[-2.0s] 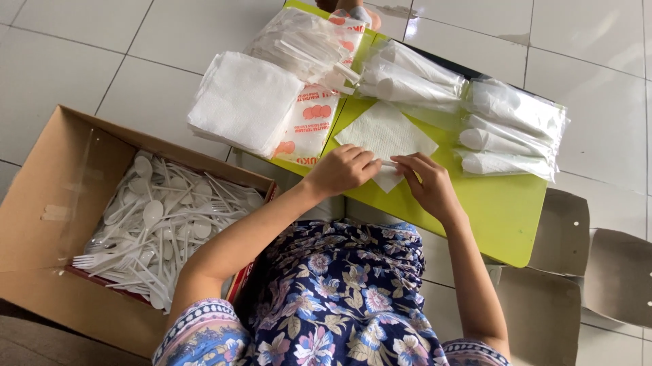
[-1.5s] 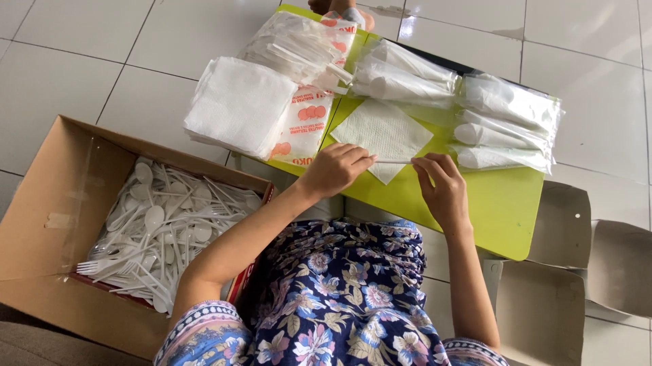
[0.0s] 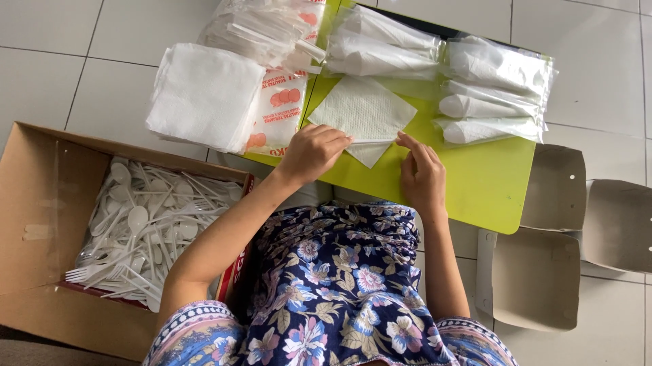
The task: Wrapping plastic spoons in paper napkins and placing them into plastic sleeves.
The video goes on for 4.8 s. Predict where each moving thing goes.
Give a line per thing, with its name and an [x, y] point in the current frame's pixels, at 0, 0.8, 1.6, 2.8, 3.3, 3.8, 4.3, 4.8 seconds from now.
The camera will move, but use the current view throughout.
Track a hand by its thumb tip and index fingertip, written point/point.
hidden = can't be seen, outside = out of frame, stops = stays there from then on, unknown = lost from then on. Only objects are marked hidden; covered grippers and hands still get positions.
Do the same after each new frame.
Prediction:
left hand: [345, 145]/[350, 144] [345, 143]/[351, 142] [344, 143]/[348, 144] [332, 151]/[352, 141] [332, 152]/[351, 139] [336, 158]/[350, 145] [339, 153]/[346, 142] [337, 135]/[333, 134]
right hand: [409, 155]/[398, 135] [409, 158]/[398, 138] [386, 152]/[388, 126] [368, 137]/[369, 113] [363, 151]/[365, 138] [363, 150]/[367, 138] [380, 151]/[375, 139] [390, 147]/[379, 140]

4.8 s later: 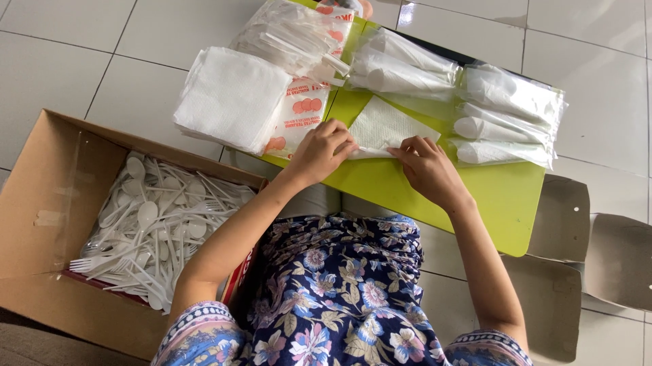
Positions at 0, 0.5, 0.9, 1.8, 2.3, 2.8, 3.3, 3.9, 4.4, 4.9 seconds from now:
white paper napkin: [386, 131] [389, 128] [390, 129] [395, 131] [390, 138] [393, 135] [385, 140] [378, 143] stops
white plastic spoon and fork set: [376, 154] [378, 147] [379, 146] [383, 143] [385, 145] [385, 139] [383, 141] [378, 144] [379, 140] [380, 139]
left hand: [353, 145]/[350, 144] [351, 154]/[362, 131] [347, 150]/[359, 128] [345, 139]/[349, 130] [342, 135]/[340, 129] [341, 138]/[345, 128] [342, 139]/[348, 126] [341, 134]/[343, 124] [339, 147]/[342, 127] [338, 140]/[342, 128]
right hand: [404, 161]/[393, 154] [404, 162]/[394, 148] [412, 157]/[401, 145] [420, 155]/[413, 151] [419, 155]/[415, 150] [423, 156]/[417, 145] [422, 155]/[419, 148] [416, 155]/[413, 146] stops

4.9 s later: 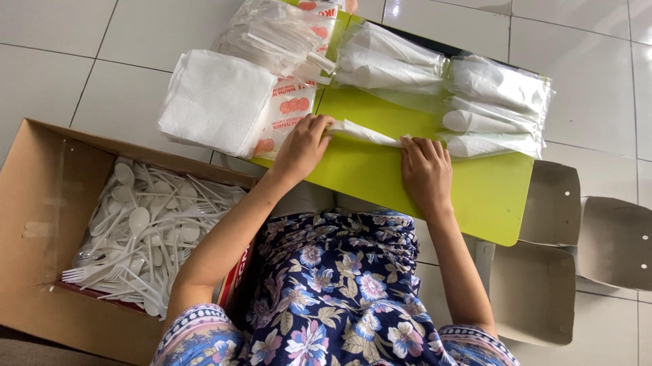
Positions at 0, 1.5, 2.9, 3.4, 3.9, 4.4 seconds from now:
white paper napkin: [370, 134] [372, 148] [389, 111] [395, 117] [395, 118] [400, 117]
white plastic spoon and fork set: [370, 134] [372, 148] [391, 109] [396, 115] [397, 116] [403, 114]
left hand: [328, 137]/[332, 124] [345, 142]/[347, 135] [275, 148]/[273, 155] [263, 159]/[263, 151] [260, 164]/[260, 164] [294, 193]/[297, 180]
right hand: [406, 149]/[403, 139] [409, 148]/[404, 143] [356, 154]/[383, 123] [350, 159]/[359, 144] [353, 160]/[361, 145] [358, 157]/[366, 145]

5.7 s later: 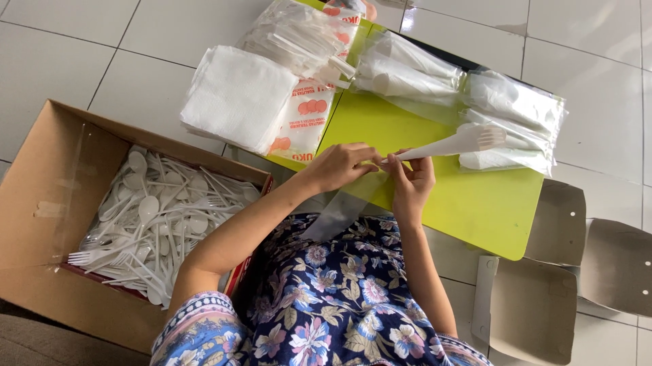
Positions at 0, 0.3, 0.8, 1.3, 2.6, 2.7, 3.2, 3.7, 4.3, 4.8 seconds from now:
white paper napkin: [446, 146] [447, 149] [438, 142] [441, 141] [424, 142] [414, 142] [396, 152] [377, 165] [352, 185] [364, 176]
white plastic spoon and fork set: [449, 145] [450, 149] [441, 141] [444, 140] [427, 141] [417, 141] [397, 152] [377, 165] [352, 185] [364, 176]
clear plastic sleeve: [344, 205] [340, 199] [346, 197] [356, 191] [361, 190] [361, 191] [361, 193] [357, 195] [350, 196] [372, 181]
left hand: [377, 169]/[379, 165] [374, 168]/[373, 167] [375, 173]/[375, 169] [383, 172]/[380, 142] [382, 166]/[379, 140] [383, 172]/[384, 140] [385, 177]/[388, 144] [384, 175]/[384, 154] [377, 163]/[378, 147] [371, 139]/[370, 129]
right hand: [391, 158]/[403, 153] [389, 159]/[401, 154] [382, 161]/[392, 156] [387, 158]/[397, 153] [393, 155]/[398, 147] [387, 160]/[392, 152] [389, 160]/[392, 153] [394, 154]/[414, 136] [381, 161]/[383, 157] [360, 173]/[389, 138]

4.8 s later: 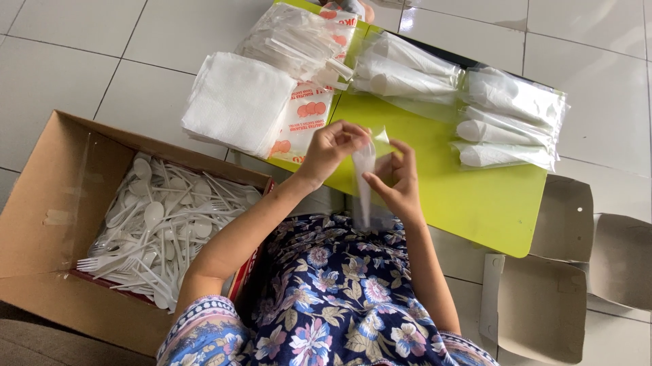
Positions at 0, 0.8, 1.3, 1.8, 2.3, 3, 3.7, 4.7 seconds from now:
white paper napkin: [364, 178] [383, 180] [379, 182] [386, 171] [390, 153] [394, 139] [401, 132] [407, 50]
white plastic spoon and fork set: [364, 178] [383, 180] [379, 182] [386, 171] [390, 153] [394, 139] [399, 132] [405, 48]
clear plastic sleeve: [372, 183] [388, 178] [384, 180] [390, 170] [390, 157] [394, 146] [401, 140] [408, 56]
left hand: [370, 141]/[368, 131] [368, 142]/[360, 137] [368, 146]/[360, 145] [355, 134]/[344, 135] [368, 148]/[366, 148] [359, 136]/[361, 130] [355, 131]/[357, 133] [387, 45]/[382, 35]
right hand: [360, 175]/[388, 139] [381, 164]/[386, 164] [378, 166]/[382, 168] [387, 158]/[393, 159] [397, 163]/[389, 163] [433, 155]/[426, 154] [446, 150]/[441, 153] [433, 173]/[427, 173]

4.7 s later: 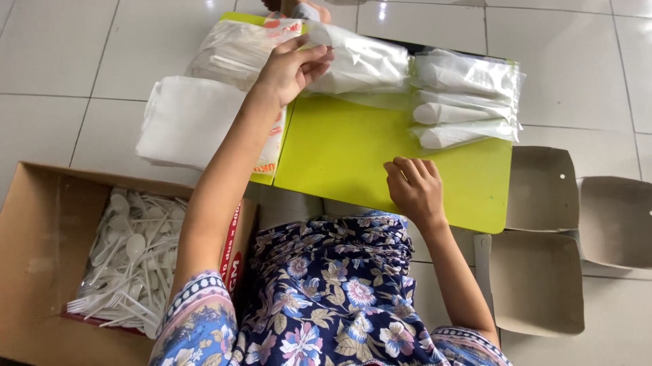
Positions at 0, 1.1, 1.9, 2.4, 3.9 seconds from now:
left hand: [325, 48]/[320, 39] [313, 58]/[322, 12] [383, 133]/[399, 107] [101, 183]/[91, 181] [63, 234]/[50, 235]
right hand: [396, 165]/[389, 167] [385, 174]/[381, 172] [377, 176]/[375, 179] [224, 217]/[222, 218] [90, 224]/[102, 221]

